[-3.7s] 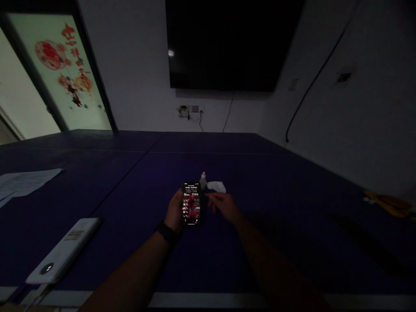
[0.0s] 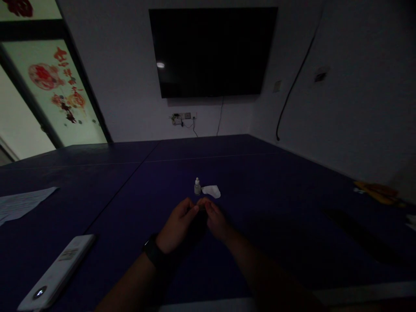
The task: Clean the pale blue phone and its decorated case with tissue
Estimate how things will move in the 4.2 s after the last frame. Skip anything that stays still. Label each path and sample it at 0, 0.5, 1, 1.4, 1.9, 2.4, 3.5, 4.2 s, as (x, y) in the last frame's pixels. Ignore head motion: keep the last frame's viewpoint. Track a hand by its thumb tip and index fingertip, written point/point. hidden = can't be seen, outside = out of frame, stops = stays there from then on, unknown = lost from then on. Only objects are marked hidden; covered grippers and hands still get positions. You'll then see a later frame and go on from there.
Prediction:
pale blue phone: (197, 218) (196, 219) (192, 216) (194, 217) (193, 218) (199, 213) (207, 217) (211, 225)
white phone case: (196, 219) (194, 220) (191, 216) (193, 217) (192, 217) (188, 208) (177, 219) hidden
left hand: (200, 205)/(194, 214) (202, 205)/(191, 212) (195, 199)/(186, 208) (200, 202)/(193, 210) (198, 201)/(194, 208) (189, 193)/(187, 200) (172, 198)/(174, 203) unknown
right hand: (206, 201)/(198, 212) (205, 198)/(198, 208) (189, 221)/(195, 203) (189, 218)/(195, 209) (184, 223)/(195, 215) (187, 221)/(200, 202) (208, 196)/(205, 205) (206, 209)/(214, 209)

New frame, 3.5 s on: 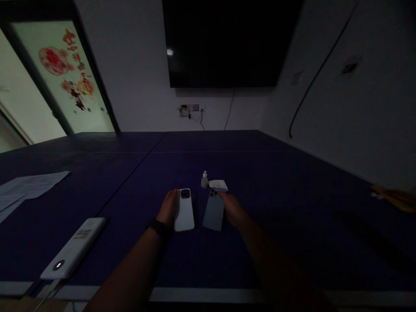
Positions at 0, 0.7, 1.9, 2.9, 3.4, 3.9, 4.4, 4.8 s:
pale blue phone: (214, 211) (216, 218) stops
white tissue: (218, 185) (218, 185) (227, 173) (221, 180) (216, 185) stops
right hand: (214, 190)/(211, 199) (212, 202)/(219, 203) (224, 174)/(226, 171) unknown

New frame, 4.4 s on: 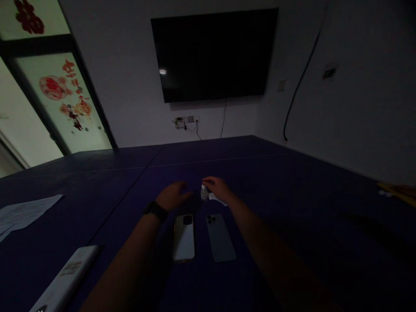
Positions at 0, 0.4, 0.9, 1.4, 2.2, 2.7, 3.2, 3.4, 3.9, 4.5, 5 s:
white dropper cap: (203, 186) (203, 186) (206, 178) (220, 175) (220, 179) (218, 182) (217, 175) (212, 173) (203, 173) (201, 184) (202, 190)
left hand: (193, 197)/(189, 190) (207, 197)/(205, 189) (207, 198)/(207, 193) (203, 198)/(202, 190) (203, 197)/(202, 192) (203, 197)/(202, 192) (203, 198)/(203, 193) (203, 200)/(203, 194) stops
right hand: (200, 183)/(200, 180) (201, 185)/(200, 182) (206, 176)/(205, 177) (219, 172)/(220, 174) (219, 177)/(219, 179) (217, 178)/(217, 180) (216, 173)/(216, 175) (212, 169)/(213, 171) (202, 169)/(202, 170) (200, 182)/(200, 183) (210, 184)/(209, 184)

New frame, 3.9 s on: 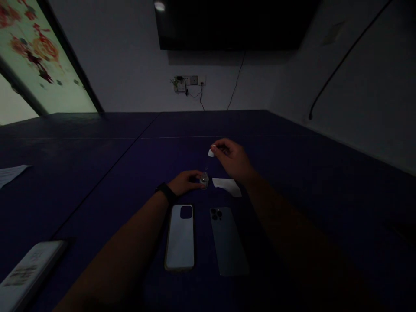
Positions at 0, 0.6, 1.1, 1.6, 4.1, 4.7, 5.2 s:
white phone case: (180, 237) (180, 237) (180, 237) (180, 237) hidden (191, 225) (190, 224)
white tissue: (228, 185) (228, 185) (228, 185) (227, 186) (185, 193) (187, 195) (184, 202)
white dropper cap: (211, 153) (205, 167) (205, 172) stops
left hand: (206, 188)/(207, 181) (205, 188)/(207, 180) (205, 189)/(207, 180) (185, 167)/(187, 172) unknown
right hand: (210, 147)/(210, 149) (205, 165)/(205, 165) (217, 166)/(215, 166) (230, 189)/(232, 185) (187, 211)/(182, 218) (187, 215)/(182, 220) (186, 225)/(181, 226)

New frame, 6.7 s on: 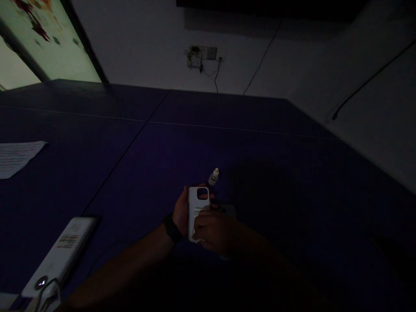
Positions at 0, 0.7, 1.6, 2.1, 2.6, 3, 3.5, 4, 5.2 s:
white phone case: (198, 214) (199, 215) (199, 215) (200, 216) (200, 217) (200, 218) (199, 215) (194, 223) hidden
white tissue: (197, 220) (204, 215) (201, 211) (203, 206) (203, 197) (202, 206) (197, 202) (210, 190) (193, 199)
left hand: (188, 185)/(204, 186) (190, 186)/(205, 188) (191, 186)/(205, 190) (190, 188)/(205, 190) (192, 189)/(206, 191) (193, 188)/(207, 191) (191, 186)/(206, 188) (191, 191)/(207, 208) unknown
right hand: (194, 239)/(197, 241) (206, 223)/(202, 220) (198, 225)/(202, 228) (200, 217)/(203, 220) (200, 212)/(201, 214) (199, 215)/(198, 218) (200, 214)/(197, 214) (213, 197)/(207, 196) (195, 210)/(187, 211)

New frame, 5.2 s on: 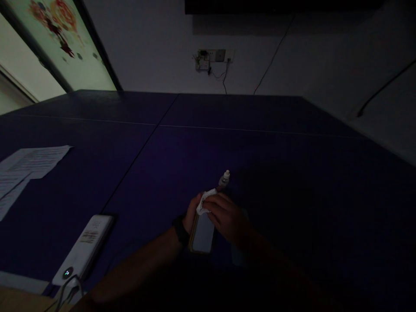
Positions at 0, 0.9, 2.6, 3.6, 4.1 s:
white phone case: hidden (199, 213) (207, 223) (201, 218) hidden
white tissue: (204, 201) (198, 233) (213, 199) (213, 200) (205, 202)
right hand: (207, 212)/(198, 213) (202, 234)/(196, 238) (216, 202)/(211, 201) (220, 204)/(214, 202) (210, 211)/(204, 209)

